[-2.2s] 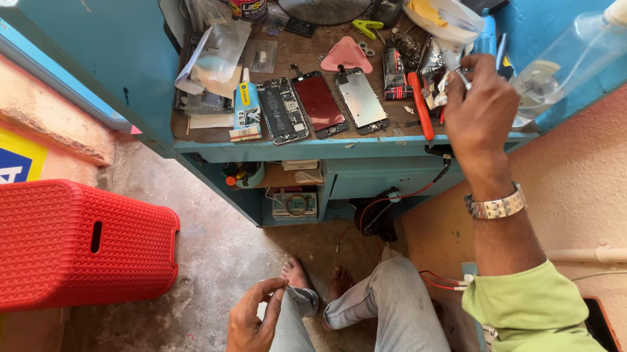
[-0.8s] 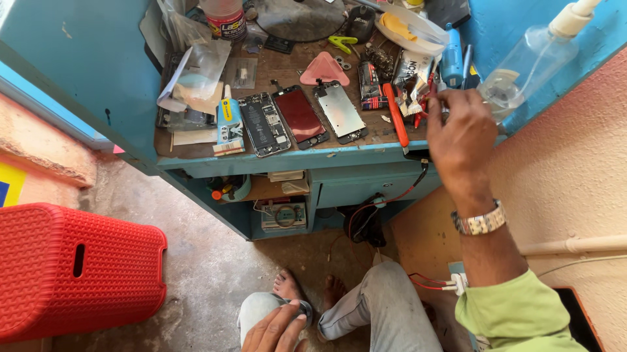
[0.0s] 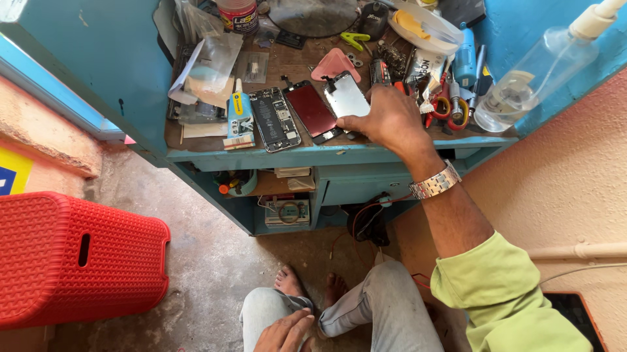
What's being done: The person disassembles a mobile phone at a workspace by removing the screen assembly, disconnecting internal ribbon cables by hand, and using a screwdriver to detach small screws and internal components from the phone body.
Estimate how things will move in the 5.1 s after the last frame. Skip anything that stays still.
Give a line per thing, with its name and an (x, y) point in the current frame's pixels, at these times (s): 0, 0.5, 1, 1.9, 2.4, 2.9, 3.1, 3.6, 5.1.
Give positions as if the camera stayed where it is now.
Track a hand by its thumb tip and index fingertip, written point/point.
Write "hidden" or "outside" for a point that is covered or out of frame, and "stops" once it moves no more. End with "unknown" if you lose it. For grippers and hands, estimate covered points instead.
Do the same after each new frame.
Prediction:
black phone screen assembly: (348, 100) (353, 100) (360, 273) (324, 329) (323, 334) (320, 326) (318, 328) (318, 323) (341, 329)
silver metal backplate: (348, 99) (353, 99) (360, 272) (325, 330) (324, 334) (321, 327) (320, 326) (317, 327) (354, 301)
left hand: (311, 335)/(309, 318) (317, 300)/(316, 277) (344, 315)/(310, 218) (274, 299)/(317, 268) (293, 317)/(315, 273) (282, 297)/(310, 266) (278, 295)/(308, 265) (278, 288)/(310, 262) (297, 273)/(335, 267)
right hand: (341, 126)/(368, 106) (369, 93)/(365, 109) (374, 261)/(369, 267) outside/(355, 327) outside/(354, 329) outside/(349, 321) (354, 345)/(354, 325) (353, 349)/(341, 334) (375, 276)/(374, 278)

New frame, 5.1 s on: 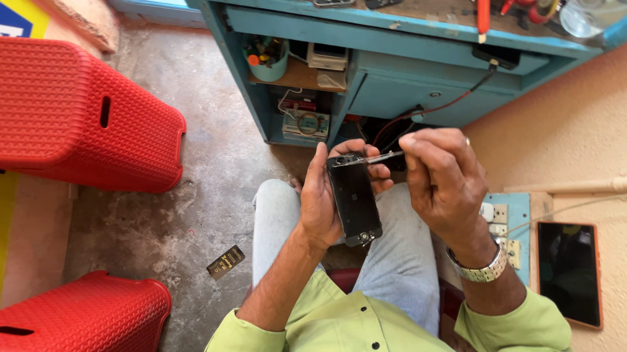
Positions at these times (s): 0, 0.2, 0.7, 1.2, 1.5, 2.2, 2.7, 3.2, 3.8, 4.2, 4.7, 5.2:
black phone screen assembly: (354, 199) (360, 208) (369, 220) (370, 219) (369, 217) (362, 217) (366, 226) (365, 219) (354, 215) (354, 214) (350, 217) (346, 223)
silver metal backplate: (382, 157) (381, 157) (385, 148) (382, 130) (382, 129) (388, 152) (376, 150) (376, 155) (381, 192) (383, 209) (376, 217) (383, 221)
left hand: (317, 144)/(358, 144) (326, 150)/(372, 147) (336, 155)/(389, 154) (335, 155)/(392, 150) (344, 160)/(385, 149) (359, 183)/(365, 165) (359, 185)/(368, 173) (356, 186)/(357, 174) (342, 187)/(341, 173) (348, 197)/(346, 182) (348, 205)/(347, 186) (341, 202)/(342, 186)
right hand: (406, 145)/(408, 140) (405, 148)/(409, 137) (424, 124)/(420, 113) (417, 96)/(406, 89) (417, 97)/(404, 88) (425, 118)/(416, 118) (396, 126)/(387, 111) (361, 154)/(394, 113) (354, 207)/(418, 162) (356, 225)/(425, 195) (351, 232)/(407, 213) (357, 239)/(417, 220)

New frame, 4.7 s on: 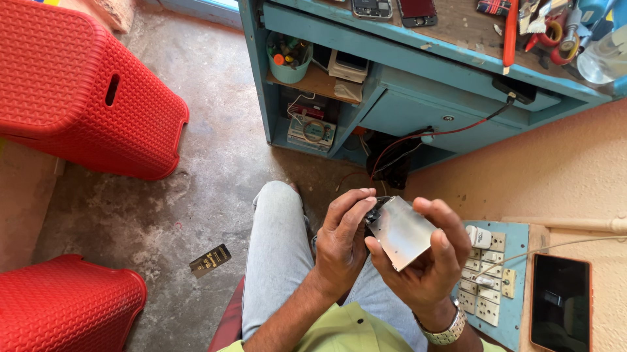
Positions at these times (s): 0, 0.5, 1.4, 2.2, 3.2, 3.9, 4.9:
black phone screen assembly: (368, 229) (365, 234) (372, 243) (374, 251) (372, 249) (370, 250) (362, 248)
silver metal backplate: (402, 232) (405, 236) (393, 176) (380, 181) (378, 185) (375, 193) (366, 190)
left hand: (366, 216)/(371, 197) (360, 212)/(367, 197) (370, 212)/(371, 194) (381, 216)/(378, 207) (376, 218)/(379, 216) (376, 219)/(381, 216) (368, 211)/(371, 210)
right hand: (369, 243)/(439, 232) (373, 251)/(445, 240) (383, 171)/(418, 135) (372, 168)/(390, 156) (372, 172)/(386, 162) (369, 176)/(369, 173) (375, 220)/(375, 196)

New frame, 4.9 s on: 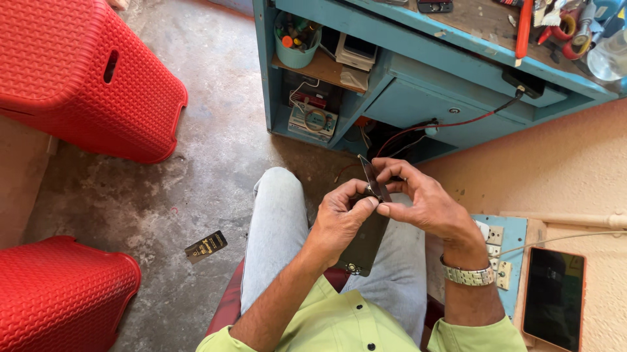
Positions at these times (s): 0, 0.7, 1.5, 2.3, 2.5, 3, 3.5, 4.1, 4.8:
black phone screen assembly: (366, 238) (364, 231) (360, 230) (362, 232) (362, 232) (362, 232) (362, 231) (360, 228) (357, 226)
silver metal backplate: (372, 179) (373, 177) (366, 180) (355, 178) (355, 178) (353, 178) (353, 177) (355, 174) (354, 171)
left hand: (373, 200)/(377, 199) (367, 191)/(369, 189) (364, 186)/(365, 187) (367, 191)/(369, 195) (367, 191)/(369, 194) (367, 191)/(369, 193) (367, 191)/(368, 191) (366, 186)/(368, 191) (363, 183)/(363, 187)
right hand: (380, 210)/(381, 185) (388, 214)/(381, 181) (382, 205)/(376, 185) (375, 194)/(369, 183) (376, 195)/(370, 184) (378, 194)/(371, 184) (380, 190)/(371, 183) (376, 191)/(371, 182) (374, 191)/(371, 182)

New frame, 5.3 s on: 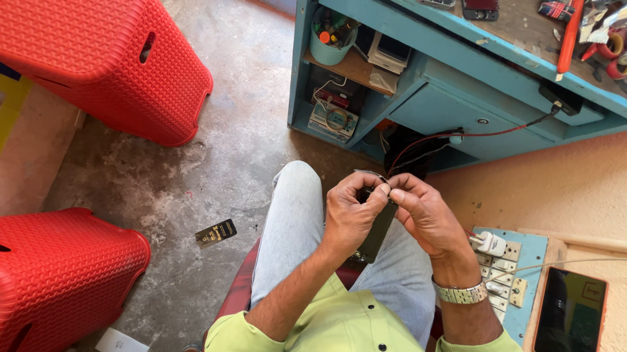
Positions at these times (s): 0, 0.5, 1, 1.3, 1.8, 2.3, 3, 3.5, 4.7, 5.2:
black phone screen assembly: (377, 229) (373, 228) (372, 228) (372, 229) (372, 229) (371, 229) (372, 230) (355, 248) (346, 282) (346, 243)
silver metal backplate: (373, 176) (373, 177) (376, 179) (377, 180) (379, 181) (380, 181) (385, 180) (404, 174) (559, 27) (534, 12)
left hand: (385, 187)/(383, 191) (382, 186)/(379, 191) (379, 187)/(379, 191) (378, 187)/(379, 190) (378, 187)/(378, 189) (378, 187)/(378, 191) (376, 190)/(379, 188) (356, 205)/(360, 210) (346, 260)/(347, 239) (344, 222)/(343, 202)
right hand: (393, 192)/(388, 186) (388, 191)/(387, 180) (387, 191)/(386, 180) (387, 190)/(386, 180) (389, 189)/(385, 180) (390, 189)/(387, 182) (397, 184)/(392, 178) (436, 169)/(423, 168) (539, 47)/(544, 43) (521, 54)/(530, 52)

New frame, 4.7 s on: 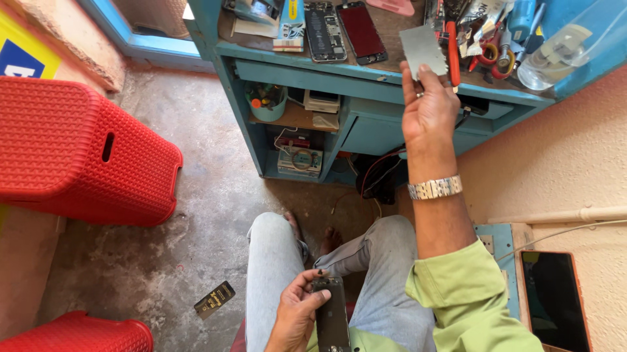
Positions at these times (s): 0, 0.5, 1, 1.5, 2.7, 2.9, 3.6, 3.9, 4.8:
black phone screen assembly: (331, 315) (318, 278) (324, 192) (342, 174) (333, 174) (332, 175) (329, 170) (321, 142) (276, 272)
silver metal backplate: (422, 52) (397, 47) stops
left hand: (326, 294)/(323, 272) (311, 258)/(306, 239) (314, 169)/(305, 148) (333, 149)/(328, 124) (317, 152)/(308, 129) (318, 152)/(308, 129) (320, 153)/(320, 138) (315, 130)/(317, 119) (283, 268)/(285, 255)
right hand: (423, 65)/(428, 60) (410, 75)/(420, 69) (367, 182)/(352, 179) (375, 196)/(361, 193) (373, 200)/(354, 193) (373, 202)/(353, 192) (366, 192)/(354, 183) outside outside

